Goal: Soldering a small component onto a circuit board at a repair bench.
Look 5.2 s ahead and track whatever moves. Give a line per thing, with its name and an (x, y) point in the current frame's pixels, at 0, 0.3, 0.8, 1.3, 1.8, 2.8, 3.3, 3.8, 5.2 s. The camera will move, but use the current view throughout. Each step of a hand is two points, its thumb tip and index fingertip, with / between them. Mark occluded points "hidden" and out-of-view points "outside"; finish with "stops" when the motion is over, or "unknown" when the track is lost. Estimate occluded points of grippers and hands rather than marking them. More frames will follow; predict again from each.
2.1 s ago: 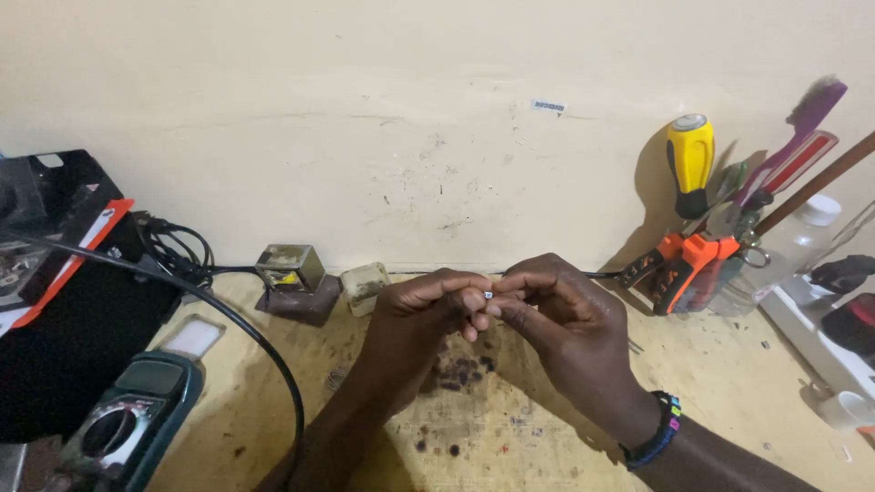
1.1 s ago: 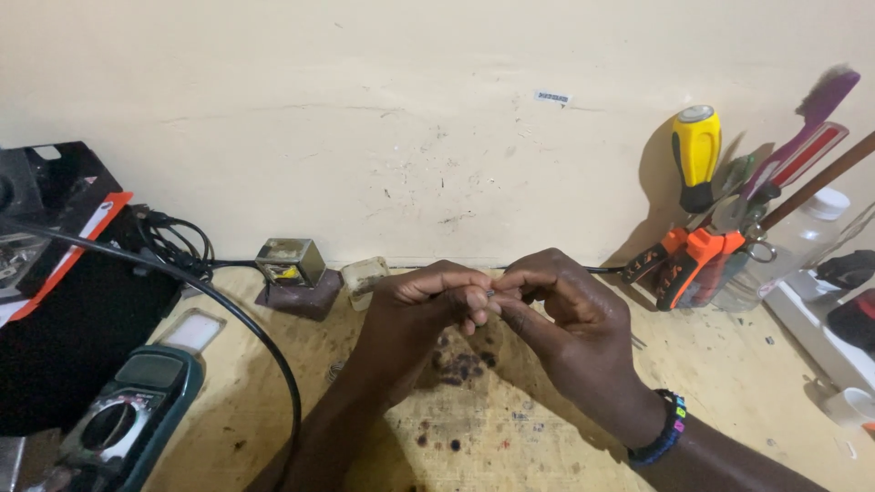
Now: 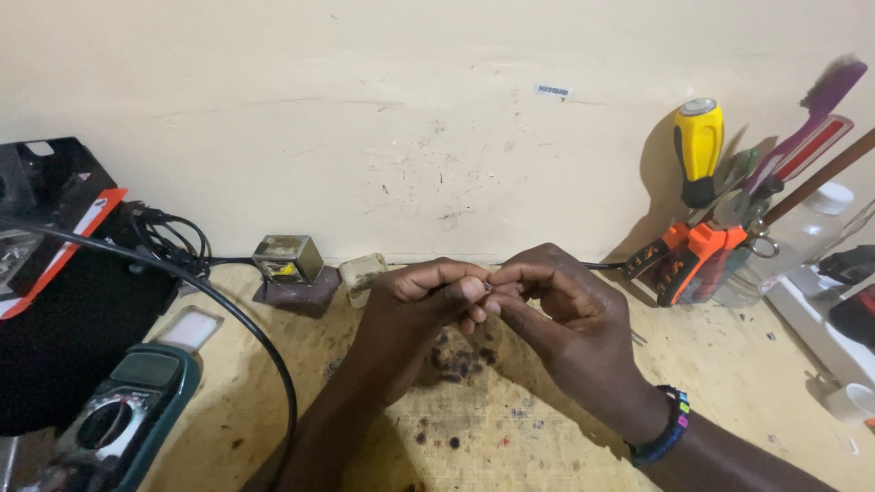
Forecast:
small round green circuit board: hidden hidden (481, 316) (482, 313) (469, 312) (449, 310) (472, 284) (454, 264) (475, 276)
tiny metal electronic component: (488, 287) (489, 287) (488, 287) (494, 286) (518, 264) (490, 287) (501, 277) (494, 280) (489, 285)
left hand: (480, 289)/(492, 287) (482, 288)/(491, 293) (477, 287)/(494, 301) (485, 286)/(492, 291) (479, 323)/(483, 312) (457, 277)/(476, 286) (463, 288)/(474, 271) (446, 272)/(456, 242) (467, 283)/(476, 257)
right hand: (492, 302)/(492, 277) (493, 300)/(491, 279) (498, 297)/(489, 284) (493, 289)/(491, 280) (518, 272)/(517, 256) (489, 296)/(483, 279) (498, 286)/(494, 269) (495, 286)/(491, 271) (489, 286)/(495, 266)

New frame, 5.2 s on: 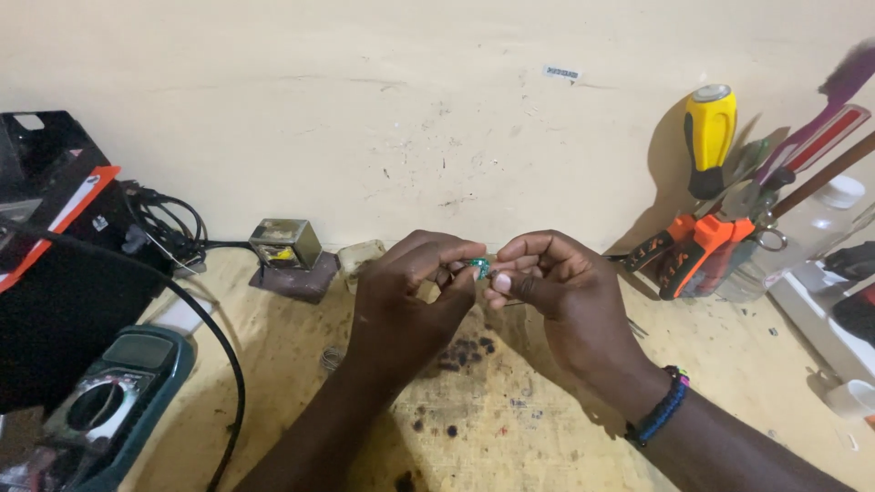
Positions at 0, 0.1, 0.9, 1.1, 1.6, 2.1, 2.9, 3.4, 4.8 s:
left hand: (471, 272)/(480, 245) (471, 272)/(480, 248) (472, 271)/(484, 242) (479, 271)/(487, 242) (477, 269)/(487, 242) (476, 270)/(487, 241) (489, 274)/(498, 253) (489, 273)/(498, 253) (482, 268)/(487, 241)
right hand: (493, 276)/(499, 256) (493, 275)/(499, 255) (487, 280)/(486, 269) (490, 281)/(489, 268) (488, 280)/(490, 265) (491, 276)/(497, 255) (495, 271)/(500, 256) (499, 276)/(502, 257) (503, 269)/(508, 258)

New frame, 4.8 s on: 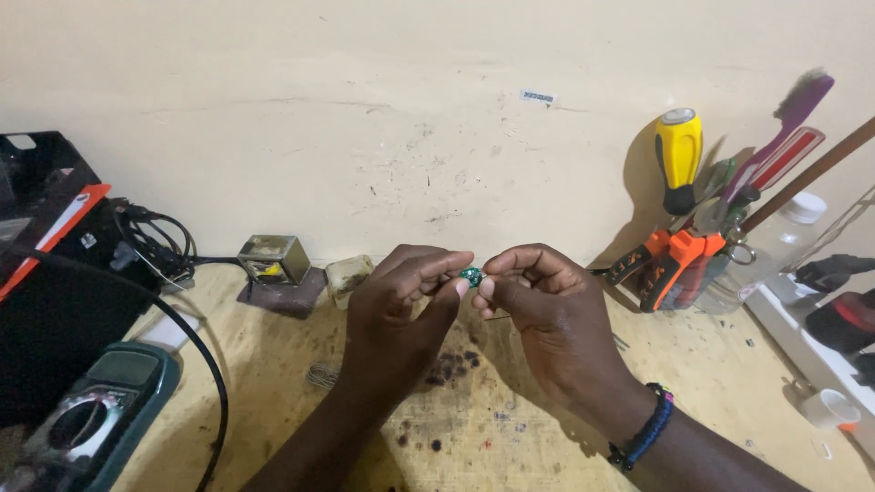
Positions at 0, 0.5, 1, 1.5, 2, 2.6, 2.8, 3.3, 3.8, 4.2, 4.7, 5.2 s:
small round green circuit board: (470, 276) (471, 277) (476, 279) (475, 284) (475, 287) (476, 291) (476, 291) (461, 293) (447, 290) (444, 318) (445, 323) (466, 278)
left hand: (463, 283)/(468, 256) (464, 283)/(470, 259) (466, 286)/(471, 266) (467, 289)/(476, 266) (467, 290)/(476, 268) (461, 295)/(484, 274) (466, 287)/(485, 269) (451, 297)/(464, 276) (435, 293)/(450, 282) (440, 309)/(445, 311) (435, 318)/(449, 313) (457, 295)/(461, 266)
right hand: (485, 284)/(489, 272) (486, 286)/(489, 273) (485, 287)/(487, 276) (487, 286)/(489, 273) (480, 287)/(478, 284) (481, 298)/(479, 289) (481, 295)/(478, 286) (465, 302)/(457, 296) (466, 304)/(467, 282) (448, 323)/(442, 310) (454, 322)/(443, 313) (474, 287)/(473, 274)

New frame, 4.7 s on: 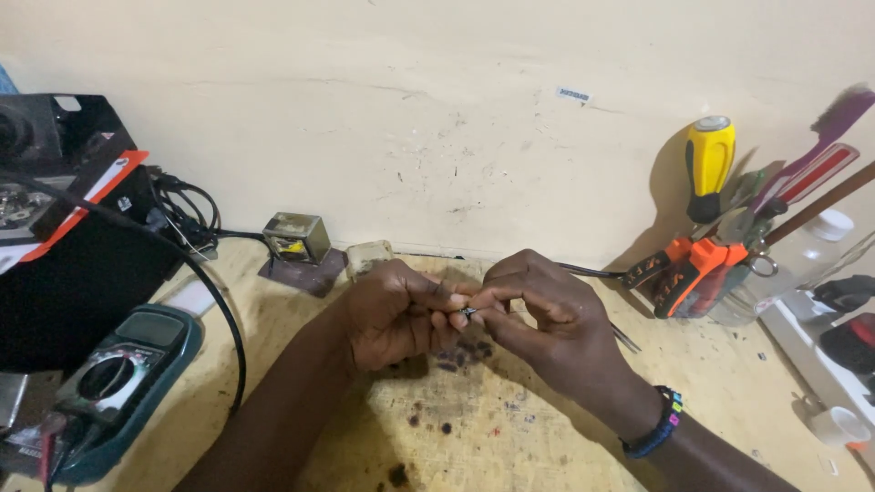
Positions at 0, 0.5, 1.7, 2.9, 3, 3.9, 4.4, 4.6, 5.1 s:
small round green circuit board: (468, 312) (492, 269) (488, 265) hidden hidden hidden hidden hidden (367, 318)
black corded soldering iron: (7, 134) (7, 134) (7, 134) (7, 134) (7, 134) (400, 227) (373, 222) (359, 226) (530, 264)
left hand: (455, 307)/(469, 304) (483, 285)/(487, 257) (480, 278)/(486, 261) (415, 260)/(407, 252) (404, 257)/(393, 252) (313, 261)/(306, 245) (306, 264)/(300, 251) (307, 264)/(307, 256) (367, 330)/(374, 316)
right hand: (480, 310)/(471, 300) (500, 279)/(500, 266) (499, 276)/(497, 275) (75, 129)/outside outside (376, 214)/(391, 212) (333, 234)/(351, 221) (311, 237)/(326, 227) (523, 246)/(536, 256)

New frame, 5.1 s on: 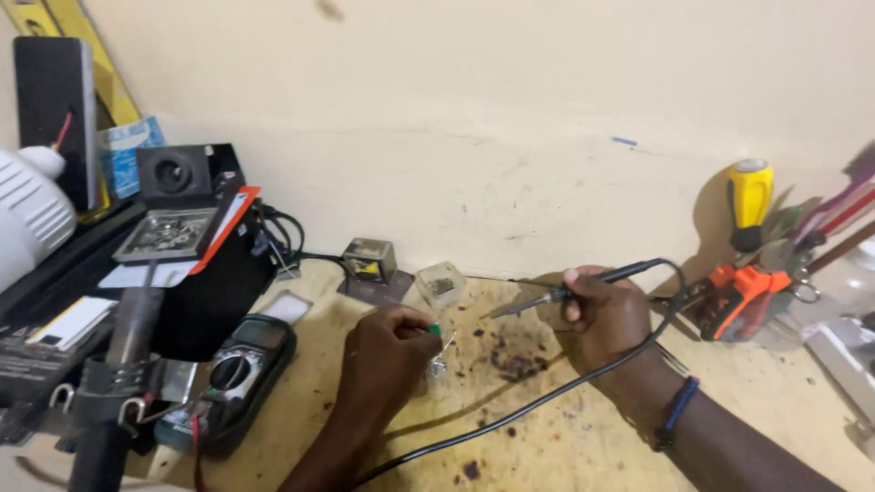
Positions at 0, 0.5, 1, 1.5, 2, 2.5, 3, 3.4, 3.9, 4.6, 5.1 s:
small round green circuit board: (433, 331) (455, 297) (447, 306) (448, 306) (456, 305) stops
black corded soldering iron: (574, 287) (557, 297) (550, 299) (549, 299) (566, 287) (555, 303) (550, 306) (546, 311) (546, 313) (546, 313) (543, 321)
left hand: (436, 341)/(438, 330) (451, 306)/(455, 285) (442, 310)/(451, 296) (443, 310)/(454, 297) (450, 314)/(456, 300) (455, 318)/(456, 309) (450, 312)/(456, 306) stops
right hand: (569, 271)/(581, 280) (538, 285)/(545, 288) (535, 284)/(540, 288) (537, 287)/(542, 289) (538, 281)/(550, 276) (521, 301)/(530, 295) (515, 304)/(524, 299) (511, 311)/(519, 302) (514, 312)/(519, 303) (513, 313)/(521, 302) (510, 320)/(517, 309)

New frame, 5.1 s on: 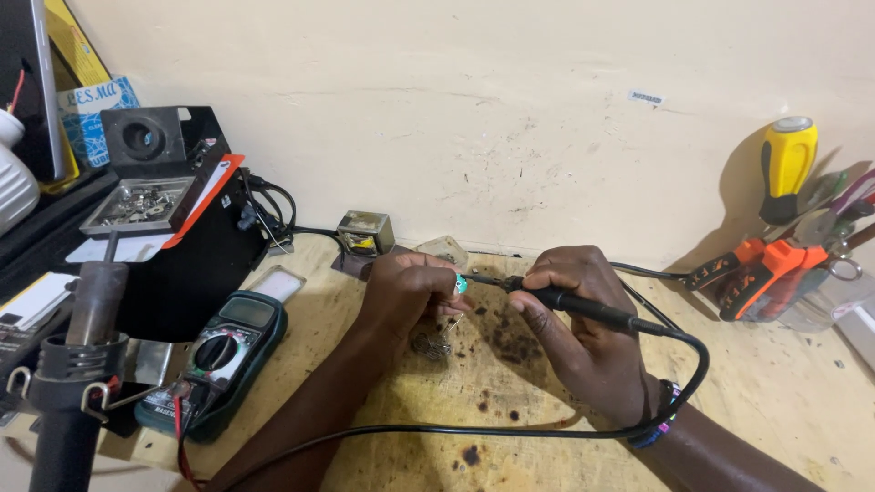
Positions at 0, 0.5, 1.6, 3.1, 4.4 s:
black corded soldering iron: (555, 298) (567, 278) (560, 279) (561, 283) (553, 298)
left hand: (455, 288)/(465, 281) (449, 288)/(456, 278) (451, 286)/(460, 274) (454, 283)/(426, 293) (452, 289)/(457, 296)
right hand: (518, 297)/(527, 285) (553, 261)/(558, 265) (547, 268)/(552, 267) (526, 282)/(536, 274) (517, 297)/(525, 286)

